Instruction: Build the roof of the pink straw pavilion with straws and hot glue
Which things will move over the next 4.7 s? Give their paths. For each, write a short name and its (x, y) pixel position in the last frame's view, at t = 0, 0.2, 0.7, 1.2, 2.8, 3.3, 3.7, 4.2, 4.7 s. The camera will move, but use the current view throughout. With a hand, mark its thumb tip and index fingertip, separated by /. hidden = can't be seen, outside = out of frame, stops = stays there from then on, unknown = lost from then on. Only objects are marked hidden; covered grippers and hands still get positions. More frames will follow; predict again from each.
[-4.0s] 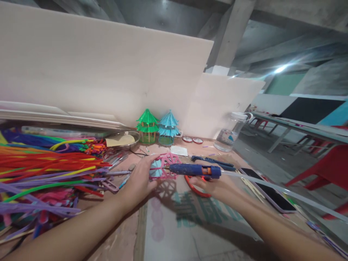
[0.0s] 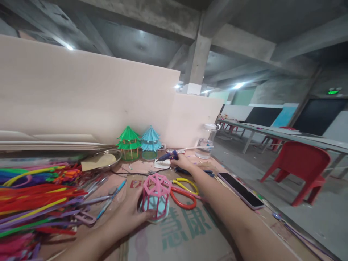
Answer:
pink straw pavilion frame: (156, 197) (154, 195) (151, 187) (149, 186) (149, 186) (156, 199) (152, 194) stops
blue hot glue gun: (170, 156) (175, 151) (188, 167) (185, 177) (185, 177) (188, 148) (171, 151) (172, 157) (172, 156)
left hand: (150, 209)/(154, 184) (153, 204)/(153, 184) (150, 195)/(147, 178) (148, 194)/(146, 176) (149, 195)/(146, 177) (151, 212)/(155, 183) (149, 204)/(148, 182) (150, 204)/(149, 184) (148, 208)/(151, 185)
right hand: (168, 158)/(170, 156) (173, 157)/(174, 156) (183, 174)/(184, 185) (177, 185)/(182, 187) (177, 183)/(176, 182) (184, 151)/(182, 160) (168, 157)/(171, 157) (172, 162)/(173, 161) (172, 161)/(173, 159)

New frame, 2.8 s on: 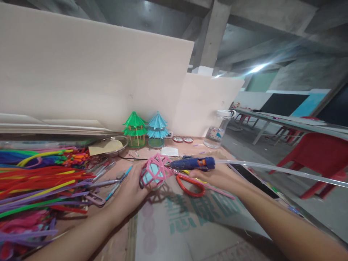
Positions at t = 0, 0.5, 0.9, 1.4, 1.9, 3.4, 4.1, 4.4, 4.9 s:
pink straw pavilion frame: (155, 172) (162, 184) (157, 180) (159, 183) (160, 182) (160, 184) (158, 170) (159, 171) (159, 179)
blue hot glue gun: (194, 165) (198, 136) (177, 139) (178, 145) (179, 144) (177, 140) stops
long pink straw: (209, 188) (209, 188) (209, 188) (209, 188) (209, 188) (173, 163) (213, 148) (211, 151) (211, 154)
left hand: (154, 180)/(152, 163) (157, 197)/(161, 169) (155, 189)/(154, 168) (155, 189)/(155, 170) (154, 192)/(157, 171) (156, 195)/(154, 170) (150, 154)/(156, 159) (149, 156)/(150, 165) (148, 178)/(152, 167)
right hand: (185, 171)/(184, 170) (194, 137)/(191, 147) (174, 144)/(178, 144) (178, 149)/(179, 148) (178, 149)/(179, 147) (179, 155)/(173, 160) (174, 156)/(166, 158) (173, 156)/(165, 160) (172, 161)/(166, 165)

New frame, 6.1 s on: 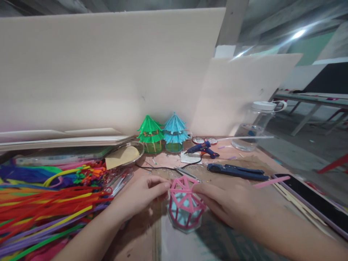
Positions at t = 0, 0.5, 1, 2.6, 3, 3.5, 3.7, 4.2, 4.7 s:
long pink straw: (262, 185) (264, 186) (263, 188) (283, 192) (196, 192) (202, 192) (202, 193) (201, 193) (284, 188)
right hand: (204, 191)/(199, 199) (204, 193)/(198, 197) (203, 194)/(200, 200) (210, 196)/(201, 202) (209, 193)/(208, 199) (210, 190)/(216, 195) (210, 190)/(215, 194) (209, 193)/(211, 197) (216, 193)/(203, 202)

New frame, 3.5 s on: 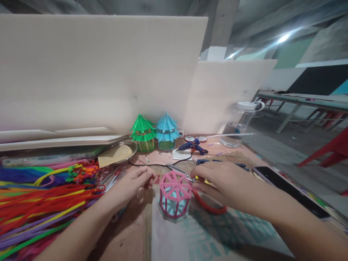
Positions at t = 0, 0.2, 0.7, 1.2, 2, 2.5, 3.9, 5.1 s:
long pink straw: (188, 185) (188, 185) (187, 186) (252, 176) (259, 182) (248, 172) (194, 184) (235, 167)
left hand: (157, 173)/(151, 184) (160, 178)/(151, 183) (160, 179)/(160, 186) (164, 182)/(157, 194) (165, 185)/(159, 197) (168, 185)/(160, 198) (173, 181)/(175, 191) (175, 188)/(174, 197)
right hand: (195, 182)/(200, 186) (195, 182)/(199, 186) (194, 185)/(196, 188) (200, 185)/(189, 193) (198, 184)/(194, 192) unknown

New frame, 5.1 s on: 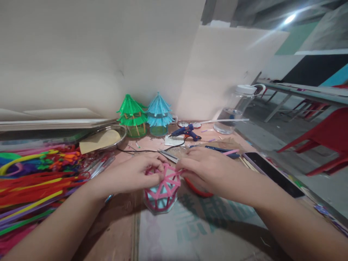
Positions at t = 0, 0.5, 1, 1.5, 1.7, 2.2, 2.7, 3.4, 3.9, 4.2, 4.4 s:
pink straw pavilion frame: (162, 188) (162, 190) (161, 191) (161, 192) (162, 191) (161, 191) (161, 192) (162, 193) (162, 194) (163, 188) (168, 182)
long pink straw: (228, 153) (223, 147) (176, 174) (177, 174) (177, 173) (178, 176) (176, 177) (176, 176) (176, 176) (177, 175) (187, 168)
left hand: (164, 175)/(162, 185) (163, 176)/(163, 185) (161, 177)/(161, 186) (162, 177)/(162, 187) (165, 170)/(166, 182) (157, 162)/(159, 162) (163, 175)/(163, 184) (162, 182)/(164, 190) (162, 181)/(159, 191) (162, 178)/(159, 188) (161, 171)/(157, 182)
right hand: (186, 171)/(178, 172) (181, 168)/(179, 174) (182, 171)/(182, 176) (182, 169)/(182, 175) (183, 169)/(182, 176) (181, 175)/(178, 173) (180, 178)/(182, 178) (179, 174)/(181, 177) (179, 175)/(180, 178) (180, 175)/(183, 178) (192, 165)/(192, 167)

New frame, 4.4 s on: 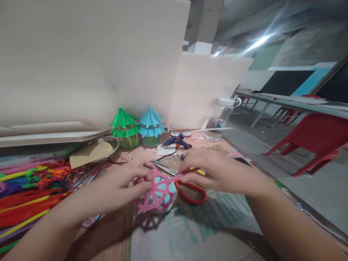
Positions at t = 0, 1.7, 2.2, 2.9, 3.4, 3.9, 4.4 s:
pink straw pavilion frame: (159, 193) (149, 198) (147, 184) (145, 165) (140, 157) stops
blue hot glue gun: (176, 141) (176, 141) (175, 141) (207, 148) (202, 162) (200, 163) (200, 164)
long pink straw: (177, 178) (167, 223) (174, 215) (183, 205) (186, 188) (189, 182) (189, 184)
left hand: (152, 182)/(149, 193) (150, 185)/(157, 198) unknown
right hand: (181, 174)/(181, 177) (189, 145)/(185, 144) (178, 146)/(178, 144) (193, 160)/(193, 163) (188, 176)/(200, 175) (184, 174)/(199, 174) (183, 175)/(199, 174)

